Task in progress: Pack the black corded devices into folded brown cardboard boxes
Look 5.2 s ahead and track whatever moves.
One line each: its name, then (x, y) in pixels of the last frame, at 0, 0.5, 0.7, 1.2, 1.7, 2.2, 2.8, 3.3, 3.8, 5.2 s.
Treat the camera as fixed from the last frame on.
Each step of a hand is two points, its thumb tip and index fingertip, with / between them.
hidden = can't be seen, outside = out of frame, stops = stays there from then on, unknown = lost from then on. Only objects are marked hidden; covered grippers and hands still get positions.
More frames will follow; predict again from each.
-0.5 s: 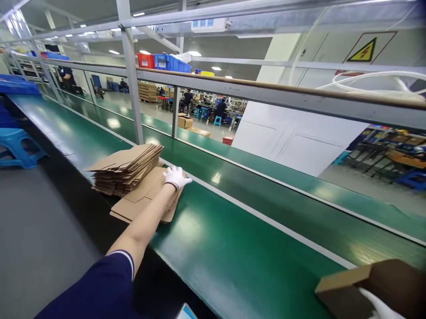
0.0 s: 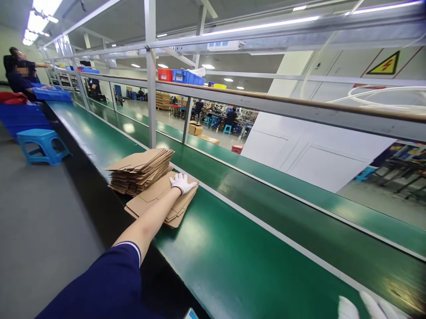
brown cardboard box: (163, 197) (175, 200) (185, 194) (284, 281) (280, 298) (279, 280) (292, 272) (289, 265) (286, 235) outside
brown cardboard box: hidden hidden hidden (169, 201) (169, 201) (169, 201) (169, 201) (169, 201) (169, 201) (207, 204)
left hand: (194, 181)/(185, 174) (196, 179)/(184, 176) (198, 168)/(186, 165) (330, 237)/(316, 233) (305, 261)/(288, 253) (287, 234)/(268, 229) (283, 246)/(279, 246) (272, 238)/(275, 252) (268, 249)/(272, 229) (221, 175)/(210, 172)

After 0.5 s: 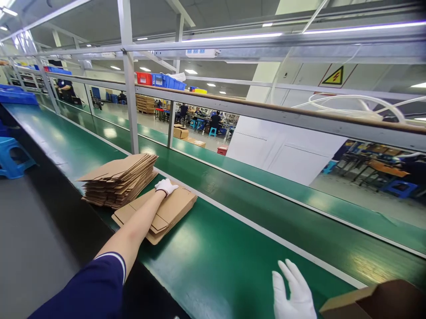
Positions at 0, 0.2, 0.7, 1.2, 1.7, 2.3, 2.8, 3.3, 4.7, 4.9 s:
brown cardboard box: (158, 207) (168, 201) (262, 277) (259, 294) (257, 277) (269, 267) (266, 261) (262, 231) outside outside
brown cardboard box: hidden hidden (153, 209) (153, 209) (153, 209) (153, 209) (153, 209) (153, 209) (190, 209) (227, 260)
left hand: (181, 184)/(169, 181) (182, 172)/(170, 170) (298, 229)/(288, 226) (279, 254)/(266, 248) (262, 230)/(247, 227) (260, 242)/(257, 242) (250, 236)/(254, 249) (249, 247)/(251, 227) (204, 178)/(194, 176) (249, 212)/(239, 199)
right hand: (276, 273)/(279, 264) (288, 287)/(290, 278) (332, 274)/(323, 254) (334, 285)/(310, 272) (311, 280)/(295, 245) (294, 281)/(290, 266) (282, 274)/(273, 274) (292, 261)/(293, 248) (309, 291)/(323, 278) (260, 262)/(282, 247)

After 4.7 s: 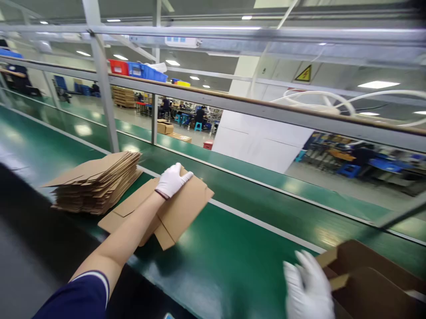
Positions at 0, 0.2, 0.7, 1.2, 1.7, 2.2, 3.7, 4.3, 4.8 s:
brown cardboard box: (178, 206) (217, 249) (247, 260) (258, 273) (254, 263) (247, 259) (226, 229) (227, 216) (271, 236)
left hand: (191, 173)/(181, 171) (234, 202)/(225, 191) (239, 211)/(244, 228) (239, 238)/(230, 242) (240, 246)/(237, 232) (242, 242)/(233, 250) (218, 224)/(219, 210) (199, 206)/(202, 197) (191, 188)/(183, 177)
right hand: (286, 264)/(296, 251) (246, 246)/(264, 230) (285, 246)/(281, 239) (306, 277)/(264, 254) (278, 281)/(263, 278) (265, 262)/(257, 260) (265, 251)/(264, 238) (257, 249)/(271, 241) (277, 256)/(268, 243)

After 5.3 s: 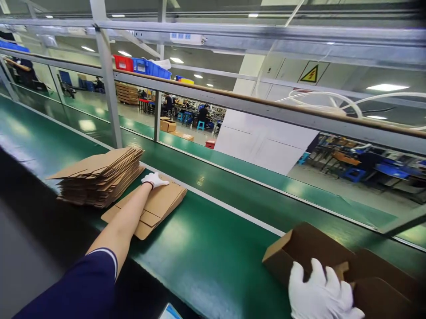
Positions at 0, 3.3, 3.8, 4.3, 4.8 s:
brown cardboard box: (306, 257) (324, 234) stops
brown cardboard box: (150, 206) (237, 223) (290, 268) (313, 274) (313, 274)
left hand: (168, 183)/(157, 175) (215, 237)/(214, 218) unknown
right hand: (300, 264)/(313, 254) (253, 243)/(265, 234) (283, 287)/(269, 271) (286, 274)/(295, 265) (249, 274)/(248, 264)

